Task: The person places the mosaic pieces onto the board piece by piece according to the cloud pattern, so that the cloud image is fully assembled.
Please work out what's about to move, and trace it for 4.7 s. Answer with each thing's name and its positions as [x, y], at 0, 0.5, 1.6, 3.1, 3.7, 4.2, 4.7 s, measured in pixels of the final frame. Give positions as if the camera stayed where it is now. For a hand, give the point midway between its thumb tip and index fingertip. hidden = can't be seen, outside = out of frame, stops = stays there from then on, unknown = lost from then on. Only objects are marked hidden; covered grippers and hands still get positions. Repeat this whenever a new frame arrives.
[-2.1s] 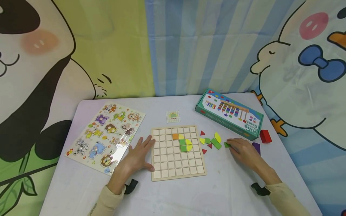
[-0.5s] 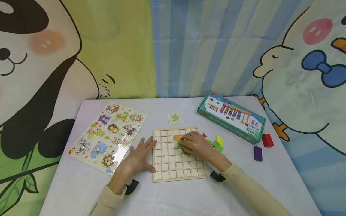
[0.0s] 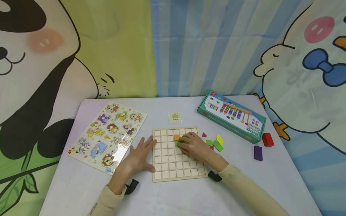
green square mosaic tile: [220, 148] [220, 148] hidden [220, 147] [219, 147] [208, 143] [185, 146]
right hand: [177, 147] [177, 148] [198, 140] [219, 151] [219, 151] [207, 147] [184, 150]

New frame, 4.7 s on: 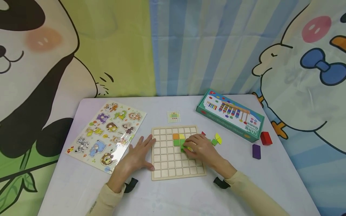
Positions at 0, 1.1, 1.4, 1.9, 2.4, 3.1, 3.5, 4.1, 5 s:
green square mosaic tile: [184, 145] [176, 149] stops
yellow quarter-circle mosaic tile: [203, 141] [203, 141] [203, 141] [203, 141] [203, 141] [203, 142] [203, 143] [204, 140] [173, 135]
right hand: [183, 149] [176, 153] [176, 153] [190, 142] [202, 141] [202, 146] [202, 146] [203, 143] [173, 137]

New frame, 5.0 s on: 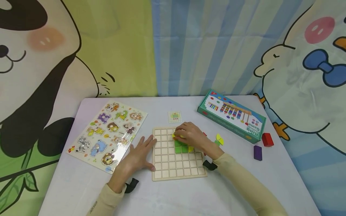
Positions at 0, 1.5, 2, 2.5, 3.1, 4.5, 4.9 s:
green square mosaic tile: [217, 143] [217, 143] [217, 143] [217, 143] [217, 144] [188, 137] [172, 142]
right hand: [174, 138] [177, 137] [204, 133] [217, 141] [216, 146] [187, 141] [171, 144]

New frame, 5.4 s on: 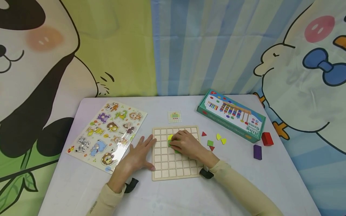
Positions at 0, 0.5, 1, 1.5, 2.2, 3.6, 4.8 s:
green square mosaic tile: [210, 143] [210, 143] hidden hidden [210, 144] [178, 144] [170, 149]
right hand: [169, 147] [169, 147] [183, 140] [204, 140] [208, 147] [175, 145] [168, 154]

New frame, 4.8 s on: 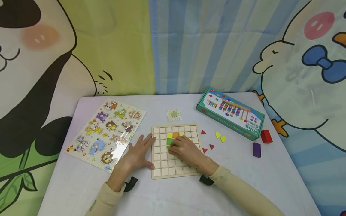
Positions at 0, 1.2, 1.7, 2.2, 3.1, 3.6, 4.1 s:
yellow quarter-circle mosaic tile: [218, 134] [218, 135] [216, 135] [207, 132] [164, 142] stops
right hand: [168, 153] [214, 136] [215, 137] [206, 134] [163, 143] [162, 146] [163, 147]

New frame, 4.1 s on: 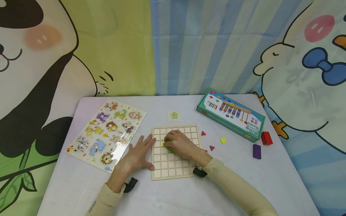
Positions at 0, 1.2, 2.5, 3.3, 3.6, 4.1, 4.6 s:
yellow quarter-circle mosaic tile: [223, 140] hidden [221, 146] [220, 148] [220, 147] [206, 140] [173, 143]
right hand: [163, 148] [216, 140] [219, 150] [218, 151] [217, 150] [203, 143] [171, 146]

